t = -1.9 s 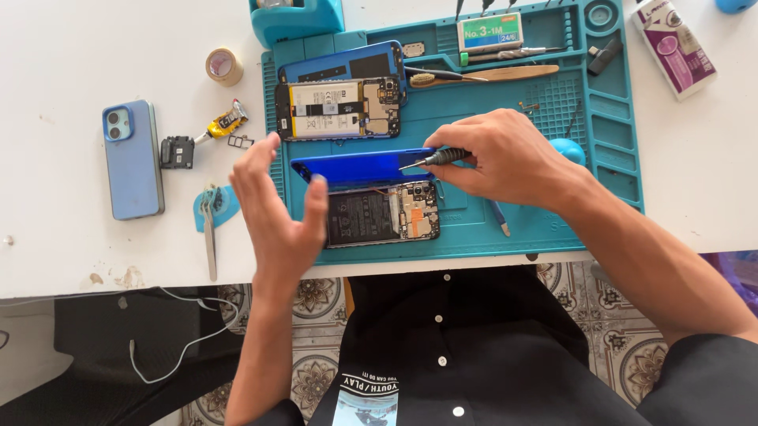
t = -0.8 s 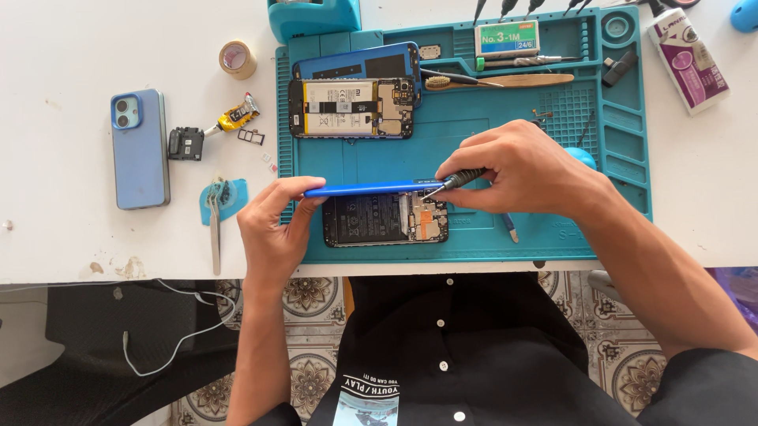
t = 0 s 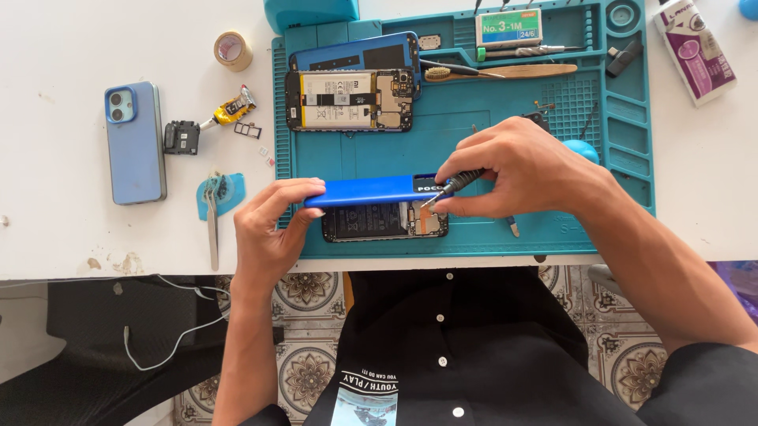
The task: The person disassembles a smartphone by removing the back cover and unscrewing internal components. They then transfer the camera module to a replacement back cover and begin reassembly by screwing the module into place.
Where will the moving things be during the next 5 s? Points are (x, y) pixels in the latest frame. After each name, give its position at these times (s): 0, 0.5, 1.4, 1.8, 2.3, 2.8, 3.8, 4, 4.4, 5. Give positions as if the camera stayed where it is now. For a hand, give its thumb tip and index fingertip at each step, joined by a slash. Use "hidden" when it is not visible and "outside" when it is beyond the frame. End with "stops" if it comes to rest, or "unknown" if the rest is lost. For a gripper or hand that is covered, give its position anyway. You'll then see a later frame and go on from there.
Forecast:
blue phone back cover: (377, 189) (376, 175) (377, 149) stops
dark precision screwdriver: (456, 182) (477, 129) (562, 57) (544, 96) (548, 84) (482, 165) (484, 142) stops
plain black motherboard cover plate: (537, 122) (537, 122) (537, 122) (533, 143) (488, 119) (434, 191) (432, 201) stops
left hand: (327, 204)/(319, 186) (321, 177)/(317, 165) (321, 143)/(310, 109) (346, 152)/(316, 118) (440, 230)/(414, 176) (456, 228)/(436, 162) (446, 242)/(421, 180) (446, 241)/(419, 179) (445, 241)/(422, 177) (448, 250)/(426, 182)
right hand: (444, 212)/(444, 184) (451, 143)/(461, 132) (533, 89)/(559, 79) (514, 142)/(562, 122) (515, 105)/(542, 117) (460, 181)/(474, 190) (460, 150)/(476, 160) (460, 148)/(478, 157) (459, 149)/(473, 155) (460, 149)/(471, 153)

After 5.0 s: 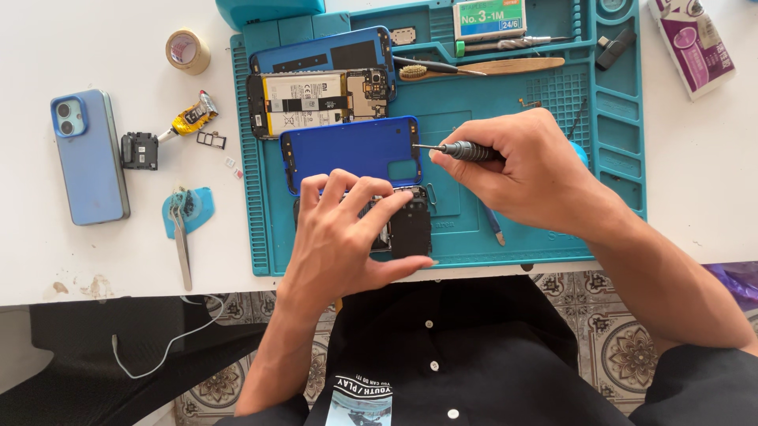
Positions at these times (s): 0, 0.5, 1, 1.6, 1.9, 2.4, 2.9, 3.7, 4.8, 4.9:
dark precision screwdriver: (464, 150) (461, 155) (461, 152) (459, 153) (459, 152) (458, 154) (455, 157) (427, 200) stops
plain black motherboard cover plate: (410, 227) (293, 234) (402, 219) (409, 218) stops
left hand: (430, 264)/(404, 193) (218, 246)/(337, 218) (424, 241)/(380, 189) (430, 247)/(404, 185) (425, 251)/(401, 187) (428, 253)/(402, 188) (427, 255)/(400, 188) (429, 260)/(398, 188) (427, 253)/(395, 190) (424, 252)/(395, 190)
right hand: (439, 159)/(450, 161) (437, 164)/(446, 165) (440, 160)/(447, 157) (436, 162)/(445, 153) (437, 162)/(444, 154) (436, 164)/(444, 153) (433, 171)/(439, 158) (422, 220)/(421, 184) (425, 228)/(418, 189) (425, 228)/(419, 190)

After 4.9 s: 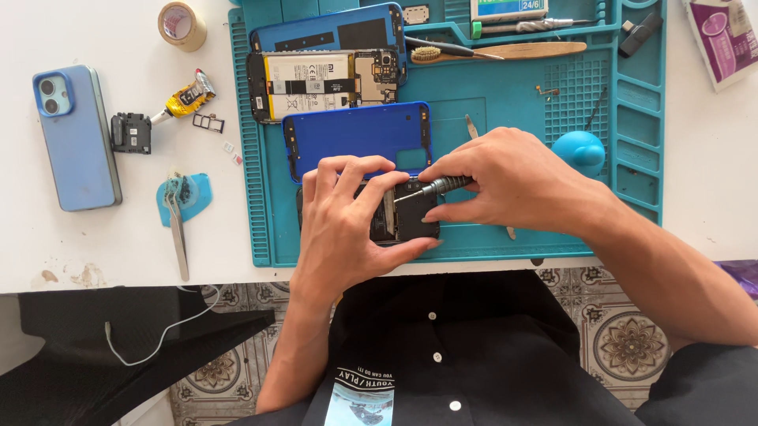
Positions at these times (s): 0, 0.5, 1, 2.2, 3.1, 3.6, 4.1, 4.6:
dark precision screwdriver: (438, 187) (437, 186) (436, 188) (438, 202) (454, 176) (497, 102) (466, 166) (459, 164)
plain black motherboard cover plate: (416, 213) (417, 214) (414, 212) (349, 208) (428, 211) (447, 139) (433, 214) (424, 212)
left hand: (432, 243)/(404, 179) (431, 242)/(402, 180) (423, 241)/(400, 179) (364, 236)/(331, 174) (435, 259)/(397, 185) (435, 248)/(386, 174) (433, 255)/(394, 173) (391, 213)/(373, 190)
right hand: (434, 219)/(427, 179) (432, 217)/(424, 177) (431, 219)/(424, 177) (454, 211)/(421, 188) (432, 191)/(436, 184) (469, 105)/(491, 124) (437, 181)/(442, 182) (431, 177)/(439, 187)

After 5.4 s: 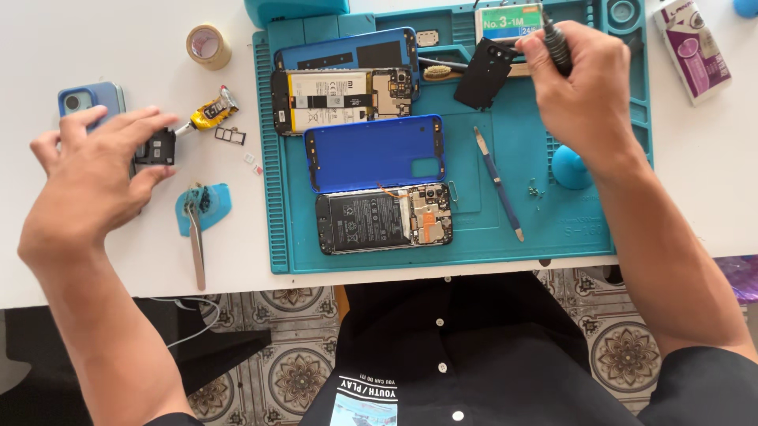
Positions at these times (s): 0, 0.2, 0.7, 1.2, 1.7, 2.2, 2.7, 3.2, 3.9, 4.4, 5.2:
dark precision screwdriver: (554, 43) (559, 40) (543, 56) (516, 71) (515, 76) (509, 82) (507, 86) (502, 91) (498, 92) (558, 40) (488, 118)
black camera cover plate with white labels: (155, 147) (151, 139) (432, 216) (435, 214) (431, 217) (434, 215) (434, 213) (437, 214) (442, 212) (437, 213) (434, 211)
left hand: (175, 175)/(168, 117) (170, 158)/(159, 109) (422, 243)/(437, 175) (410, 236)/(425, 170) (438, 260)/(423, 184) (445, 250)/(426, 181) (444, 248)/(419, 176) (444, 242)/(430, 182) (444, 235)/(442, 193) (441, 237)/(442, 197) (481, 263)/(445, 218)
right hand: (524, 37)/(529, 52) (530, 35)/(527, 51) (516, 49)/(519, 61) (497, 70)/(507, 78) (493, 76)/(506, 84) (487, 85)/(498, 90) (484, 87)/(494, 88) (476, 97)/(483, 91) (485, 104)/(493, 79) (525, 49)/(541, 56) (467, 132)/(475, 125)

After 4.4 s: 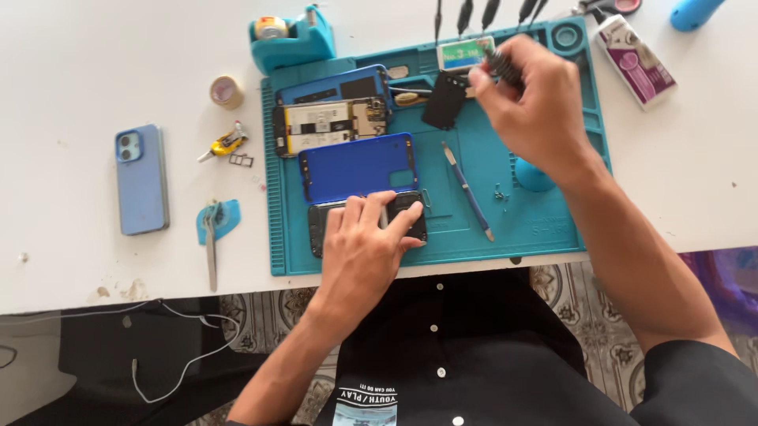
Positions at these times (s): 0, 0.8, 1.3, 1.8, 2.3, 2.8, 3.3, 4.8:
dark precision screwdriver: (500, 65) (448, 134) (444, 205) (441, 157) (495, 224) (462, 205) (453, 215) (402, 216)
left hand: (417, 241)/(414, 205) (457, 266)/(419, 223) (464, 282)/(420, 226) (432, 280)/(409, 238) (416, 244)/(388, 200) (417, 243)/(390, 200) stops
right hand: (473, 75)/(489, 80) (430, 147)/(439, 141) (451, 214)/(426, 204) (448, 178)/(441, 148) (484, 237)/(480, 214) (447, 216)/(447, 197) (438, 222)/(436, 207) (396, 225)/(396, 200)

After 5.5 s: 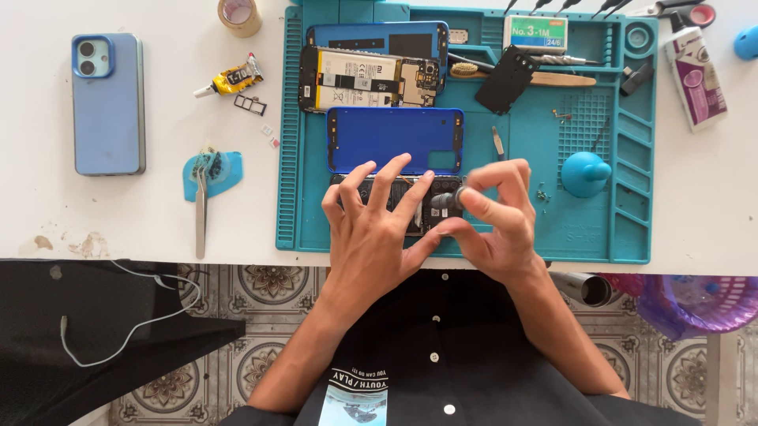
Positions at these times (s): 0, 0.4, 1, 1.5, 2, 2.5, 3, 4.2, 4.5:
dark precision screwdriver: (450, 200) (443, 198) (440, 207) (448, 217) (589, 209) (598, 204) (549, 204) (490, 185) (491, 184)
left hand: (444, 228)/(426, 176) (444, 229)/(427, 175) (433, 227)/(416, 181) (426, 222)/(418, 205) (425, 220)/(415, 212) (424, 218)/(417, 210) (437, 237)/(421, 232) (443, 254)/(426, 243) (444, 254)/(427, 243)
right hand: (436, 215)/(465, 184) (439, 206)/(459, 184) (431, 209)/(448, 197) (443, 228)/(458, 217) (573, 219)/(633, 196) (585, 212)/(646, 191) (524, 218)/(591, 190) (480, 195)/(533, 170) (483, 195)/(534, 170)

